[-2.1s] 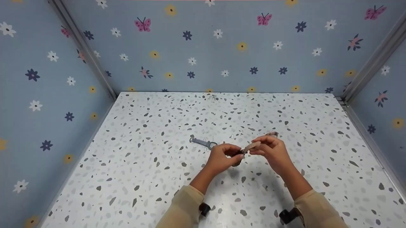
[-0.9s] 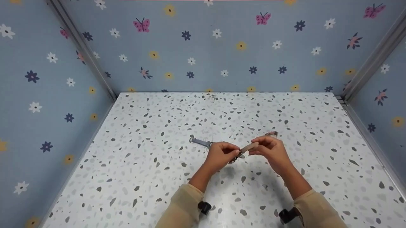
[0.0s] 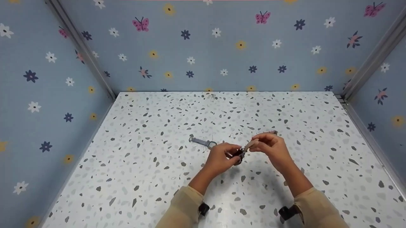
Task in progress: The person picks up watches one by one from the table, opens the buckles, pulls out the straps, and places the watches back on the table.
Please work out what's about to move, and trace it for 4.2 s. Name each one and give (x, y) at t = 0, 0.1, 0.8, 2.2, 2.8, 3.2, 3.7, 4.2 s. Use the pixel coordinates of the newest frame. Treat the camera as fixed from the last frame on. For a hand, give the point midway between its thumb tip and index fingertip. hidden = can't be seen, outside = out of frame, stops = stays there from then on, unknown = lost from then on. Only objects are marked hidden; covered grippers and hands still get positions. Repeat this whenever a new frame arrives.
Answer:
left hand: (236, 149) (237, 150) (239, 153) (237, 145) (233, 142) stops
right hand: (249, 138) (249, 138) (246, 139) (236, 156) stops

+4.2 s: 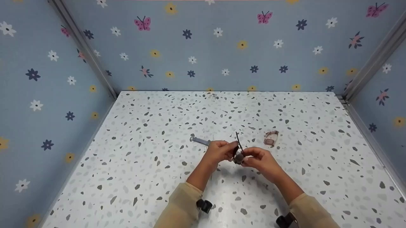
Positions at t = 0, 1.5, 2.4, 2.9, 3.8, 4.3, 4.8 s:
black wristwatch: (239, 156) (242, 159) (241, 157) (241, 151) (240, 143) stops
left hand: (232, 144) (235, 147) (234, 146) (235, 141) (232, 134) (229, 133) (227, 131)
right hand: (239, 153) (240, 148) (241, 149) (241, 142) (240, 137) (242, 136) (244, 136)

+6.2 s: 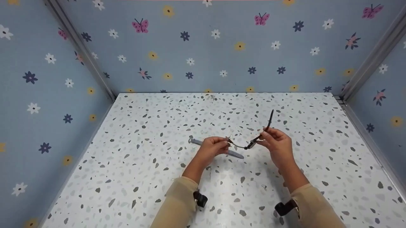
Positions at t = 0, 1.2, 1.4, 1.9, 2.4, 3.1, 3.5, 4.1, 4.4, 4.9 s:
black wristwatch: (251, 144) (287, 152) (290, 154) (296, 155) (297, 158) stops
left hand: (224, 138) (219, 144) (216, 144) (216, 145) (220, 145) (224, 146) (231, 149) (241, 146) (245, 143) (250, 141)
right hand: (258, 129) (295, 137) (298, 139) (304, 141) (303, 144) (308, 145) (298, 139) (284, 136) (280, 135) (275, 132)

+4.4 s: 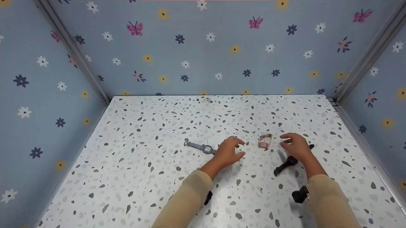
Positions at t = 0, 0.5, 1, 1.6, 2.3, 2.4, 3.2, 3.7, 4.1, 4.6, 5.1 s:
pink wristwatch: (265, 141) (265, 141) (265, 141) (265, 143) (260, 145) (259, 145) (252, 147) (248, 149) (245, 151) stops
left hand: (240, 145) (245, 144) (249, 143) (244, 142) (240, 141) (240, 143) (243, 146) (239, 148) (237, 149) (236, 149) (239, 145)
right hand: (275, 137) (270, 134) (267, 134) (266, 137) (261, 139) (260, 138) (252, 142) (248, 143) (247, 142) (244, 143) (243, 144)

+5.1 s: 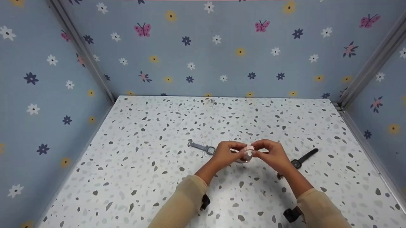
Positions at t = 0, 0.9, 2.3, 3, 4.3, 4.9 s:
pink wristwatch: (247, 154) (246, 154) (246, 153) (247, 148) (247, 140) (247, 140)
left hand: (243, 146) (241, 148) (239, 148) (239, 144) (236, 136) (237, 137)
right hand: (247, 146) (247, 145) (248, 144) (248, 144) (249, 136) (249, 136)

